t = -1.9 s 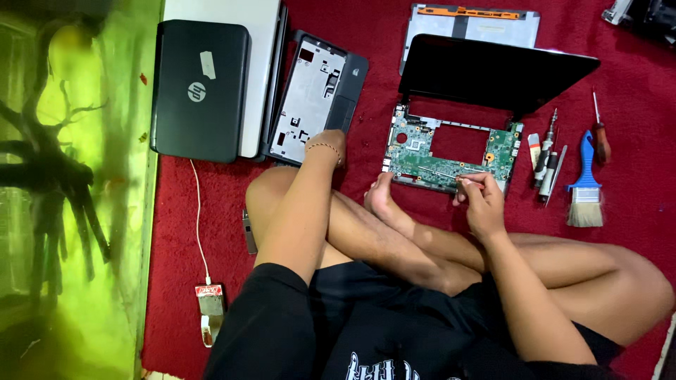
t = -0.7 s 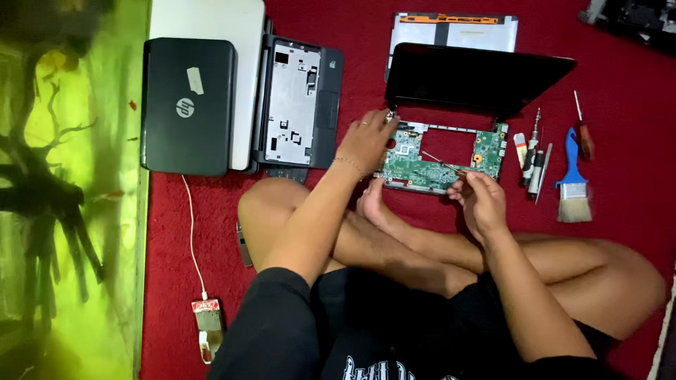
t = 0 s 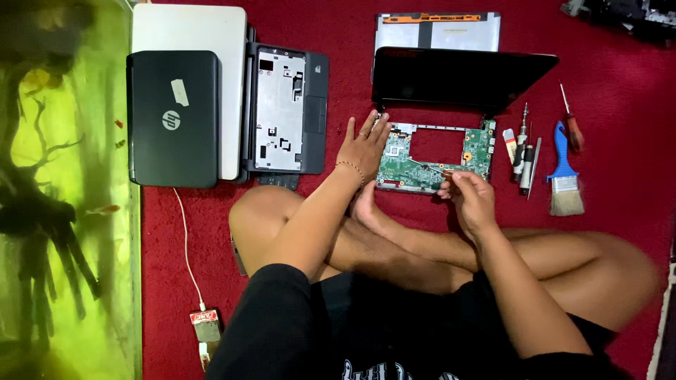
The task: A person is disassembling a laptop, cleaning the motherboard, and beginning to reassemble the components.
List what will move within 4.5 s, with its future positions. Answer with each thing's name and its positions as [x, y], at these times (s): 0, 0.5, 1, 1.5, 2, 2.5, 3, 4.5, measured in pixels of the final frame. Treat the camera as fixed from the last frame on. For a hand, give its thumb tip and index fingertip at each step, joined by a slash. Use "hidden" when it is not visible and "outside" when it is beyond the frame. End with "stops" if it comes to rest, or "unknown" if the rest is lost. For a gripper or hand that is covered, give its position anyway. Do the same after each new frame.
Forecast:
small red-handled screwdriver: [439, 172] [452, 163] [407, 141] [396, 132] [401, 117] [401, 116] [417, 136] [453, 189]
left hand: [374, 154]/[389, 126] [377, 157]/[387, 125] [376, 163]/[381, 128] [371, 149]/[382, 127] [373, 148]/[383, 128] [368, 150]/[386, 129] [325, 147]/[321, 144] [345, 147]/[340, 147]
right hand: [455, 174]/[452, 173] [465, 172]/[461, 165] [396, 151]/[400, 143] [397, 149]/[392, 133] [392, 132]/[399, 120] [393, 130]/[398, 122] [404, 143]/[413, 137] [449, 200]/[451, 190]

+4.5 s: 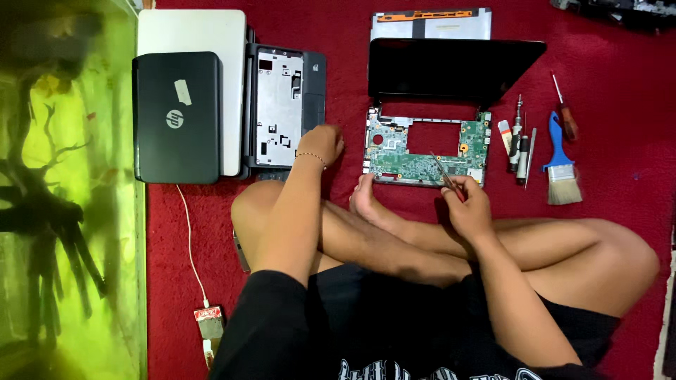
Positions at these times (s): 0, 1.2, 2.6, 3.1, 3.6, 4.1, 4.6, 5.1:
small red-handled screwdriver: [448, 178] [456, 169] [401, 171] [401, 170] [388, 170] hidden hidden hidden
left hand: [341, 142]/[337, 142] [403, 160]/[410, 165] [376, 181]/[374, 176] [377, 184]/[374, 177] [373, 173]/[370, 166] [373, 178]/[374, 156] [378, 172]/[386, 163] [381, 176]/[383, 159]
right hand: [444, 190]/[446, 180] [463, 164]/[475, 163] [398, 174]/[404, 168] [396, 174]/[402, 169] [383, 176]/[394, 174] [385, 163]/[389, 165] [375, 166]/[382, 163] [373, 157]/[386, 163]

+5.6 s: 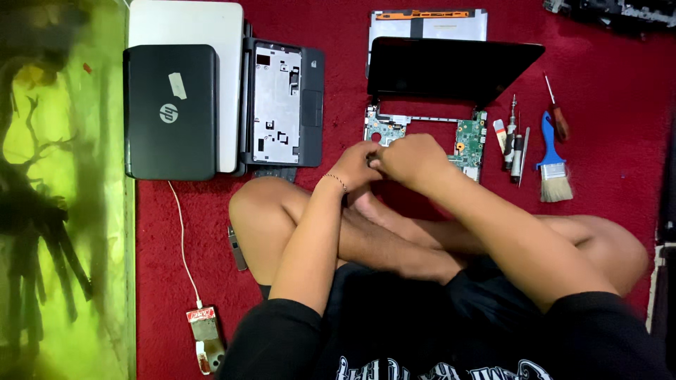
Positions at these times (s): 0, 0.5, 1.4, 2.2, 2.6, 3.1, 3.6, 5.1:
small red-handled screwdriver: hidden hidden hidden [437, 166] [491, 206] hidden hidden [480, 212]
black palmrest cover with silver plate: [284, 104] [284, 104] [284, 104] [284, 104] [284, 104] [284, 104] [284, 104] [283, 79]
left hand: [382, 179]/[385, 161] [382, 177]/[388, 162] [379, 186]/[384, 165] [328, 145]/[321, 130] [400, 200]/[406, 183] [398, 205]/[413, 180] [400, 203]/[413, 181] [249, 116]/[224, 105]
right hand: [383, 163]/[390, 160] [385, 165]/[394, 164] [389, 168]/[386, 169] [440, 170]/[435, 162] [491, 204]/[487, 199] [461, 171]/[463, 153] [455, 169]/[460, 153] [313, 143]/[326, 133]

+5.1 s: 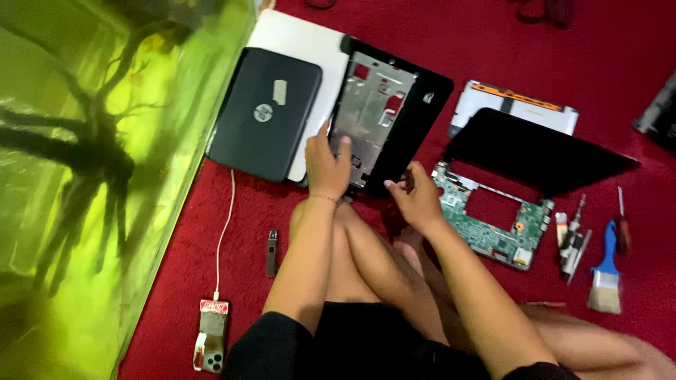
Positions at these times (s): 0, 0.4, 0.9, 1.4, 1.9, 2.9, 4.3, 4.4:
black palmrest cover with silver plate: [382, 118] [468, 222] [501, 222] [486, 216] [483, 218] [485, 217] [475, 214] [475, 214]
left hand: [346, 141]/[326, 124] [448, 187]/[441, 181] [452, 189]/[446, 171] [435, 193]/[437, 180] [431, 195]/[434, 176] [432, 197]/[437, 179] [442, 176]/[434, 165] [443, 176]/[439, 168]
right hand: [386, 182]/[400, 176] [572, 275]/[551, 232] [573, 238]/[570, 238] [547, 230]/[562, 222] [545, 232]/[560, 217] [546, 227]/[564, 214] [546, 200]/[546, 206] [544, 201]/[545, 208]

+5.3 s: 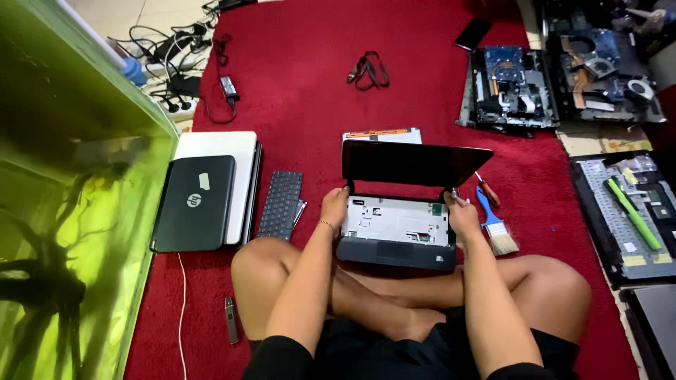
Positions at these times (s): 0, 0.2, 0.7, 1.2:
open black laptop with green motherboard: [400, 198] [404, 195] [387, 191] [383, 200]
left hand: [348, 190]/[350, 199] [354, 188]/[354, 194] [341, 192]/[344, 200] [337, 203]/[339, 215]
right hand: [446, 191]/[447, 195] [451, 191]/[448, 196] [444, 213]/[442, 228] [433, 218]/[434, 231]

